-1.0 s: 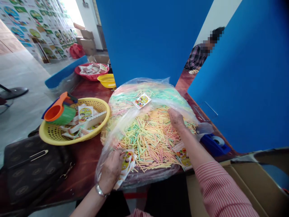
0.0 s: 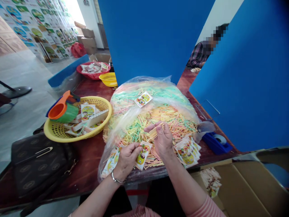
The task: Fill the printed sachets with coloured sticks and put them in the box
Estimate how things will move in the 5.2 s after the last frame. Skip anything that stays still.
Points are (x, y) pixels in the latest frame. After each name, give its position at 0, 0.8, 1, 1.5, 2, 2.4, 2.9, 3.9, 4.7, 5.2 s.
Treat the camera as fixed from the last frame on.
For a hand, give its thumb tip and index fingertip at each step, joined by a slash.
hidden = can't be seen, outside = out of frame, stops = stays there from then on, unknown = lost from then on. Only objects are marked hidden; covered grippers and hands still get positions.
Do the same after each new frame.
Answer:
printed sachet: (143, 154) (141, 154) (146, 146) (184, 148) (184, 151) hidden hidden hidden hidden hidden
printed sachet: hidden hidden hidden hidden (129, 159) (129, 159) (129, 159) (132, 154) (134, 154) (136, 146)
bunch of coloured sticks: (154, 132) (142, 141) hidden hidden hidden hidden hidden hidden hidden hidden
left hand: (142, 148)/(142, 151) (144, 143)/(143, 144) (145, 143)/(144, 142) (134, 154)/(134, 153) (125, 158)/(124, 156) (125, 160)/(122, 155) (127, 157)/(125, 153) (133, 151)/(132, 152) (135, 151)/(132, 153) (136, 146)/(136, 150)
right hand: (159, 125)/(157, 126) (146, 140)/(142, 132) (147, 145)/(146, 137) (184, 149)/(182, 143) (182, 150)/(180, 145) (178, 129)/(175, 125) (166, 119)/(164, 119) (165, 116)/(163, 116) (166, 119)/(163, 118) (165, 114)/(163, 115)

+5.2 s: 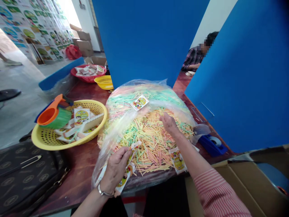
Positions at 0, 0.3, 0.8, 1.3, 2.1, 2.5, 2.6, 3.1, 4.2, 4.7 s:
printed sachet: (133, 151) (140, 150) (143, 151) (145, 152) (144, 153) (143, 152) (142, 152) (146, 155) hidden hidden
stack of filled printed sachets: (180, 159) (180, 159) (180, 159) (180, 159) (180, 159) (180, 159) (180, 159) (180, 159) (185, 157) (184, 157)
bunch of coloured sticks: (162, 115) (159, 123) (156, 128) (163, 131) (166, 134) (154, 138) (149, 141) hidden hidden hidden
left hand: (132, 152)/(133, 156) (138, 151)/(139, 156) (143, 151)/(143, 157) (146, 152)/(145, 159) (144, 153)/(143, 161) (144, 152)/(142, 157) (143, 152)/(142, 157) (147, 152)/(145, 153) (184, 160)/(181, 153) (180, 161)/(180, 160)
right hand: (162, 118)/(160, 119) (160, 122)/(158, 124) (158, 127)/(155, 128) (160, 131)/(155, 132) (164, 133)/(159, 134) (153, 137)/(146, 137) (151, 139)/(145, 139) (152, 138)/(146, 137) (186, 152)/(188, 144) (185, 163)/(185, 149)

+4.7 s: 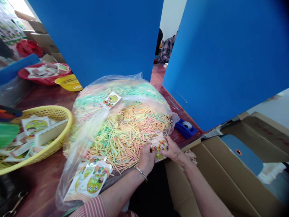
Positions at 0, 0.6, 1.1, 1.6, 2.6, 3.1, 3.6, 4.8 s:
stack of filled printed sachets: (159, 146) (166, 140) (169, 137) (169, 137) (195, 139) (203, 180) (184, 171) hidden
left hand: (156, 151)/(156, 151) (165, 150)/(161, 134) (165, 146)/(161, 130) (163, 147)/(163, 131) (163, 155)/(171, 148) (162, 160)/(168, 153) stops
right hand: (161, 151)/(161, 139) (164, 149)/(165, 133) (164, 145)/(167, 131) (164, 146)/(166, 131) (189, 146)/(189, 132) (199, 181)/(199, 177) (180, 178)/(176, 173) unknown

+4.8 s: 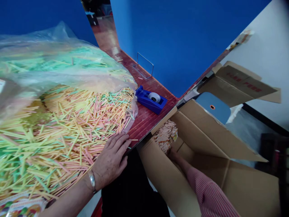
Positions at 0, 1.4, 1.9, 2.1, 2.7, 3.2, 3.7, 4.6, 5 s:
large clear plastic bag of coloured sticks: (52, 118) (2, 144) (31, 137) (25, 145) outside stops
left hand: (125, 155)/(133, 141) outside outside outside outside outside outside outside outside

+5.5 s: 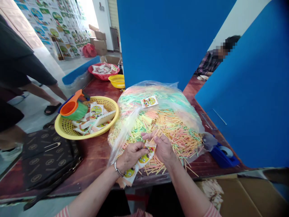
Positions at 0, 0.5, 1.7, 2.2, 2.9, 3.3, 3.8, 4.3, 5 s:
printed sachet: (146, 154) (148, 151) (151, 147) (154, 148) (157, 149) (164, 147) (196, 154) stops
printed sachet: hidden hidden hidden hidden hidden hidden (134, 165) (134, 165) (137, 155)
left hand: (148, 151)/(145, 155) (150, 144)/(148, 145) (155, 141)/(154, 140) (154, 143)/(152, 144) (155, 145)/(154, 145) (159, 148)/(158, 146) (133, 165)/(130, 161) (129, 160)/(131, 161) (136, 149)/(136, 152)
right hand: (156, 137)/(152, 137) (154, 135)/(149, 129) (154, 136)/(155, 138) (171, 131)/(171, 134) (163, 134)/(163, 128) (163, 149)/(161, 142) (188, 145)/(186, 140) (158, 133)/(156, 134) (159, 129)/(158, 130)

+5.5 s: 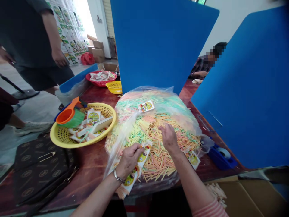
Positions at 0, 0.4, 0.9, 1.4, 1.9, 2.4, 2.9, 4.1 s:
printed sachet: (143, 154) (149, 156) (149, 152) (160, 150) (189, 154) (194, 161) stops
printed sachet: hidden hidden hidden hidden (132, 171) (132, 171) (135, 165) (139, 154)
bunch of coloured sticks: (163, 128) (157, 137) (150, 141) hidden hidden hidden hidden hidden
bunch of coloured sticks: hidden hidden hidden hidden hidden hidden (144, 119) (153, 128)
left hand: (143, 149)/(141, 156) (150, 152)/(147, 157) (149, 148)/(149, 150) (152, 151)/(152, 149) (131, 172)/(129, 168) (127, 169)/(129, 169) (133, 160)/(133, 163) (140, 148)/(141, 148)
right hand: (161, 128)/(158, 130) (160, 134)/(156, 135) (155, 137)/(149, 129) (165, 147)/(161, 145) (180, 144)/(176, 141) (144, 123)/(144, 122) (144, 120)/(143, 120) (150, 128)/(147, 129)

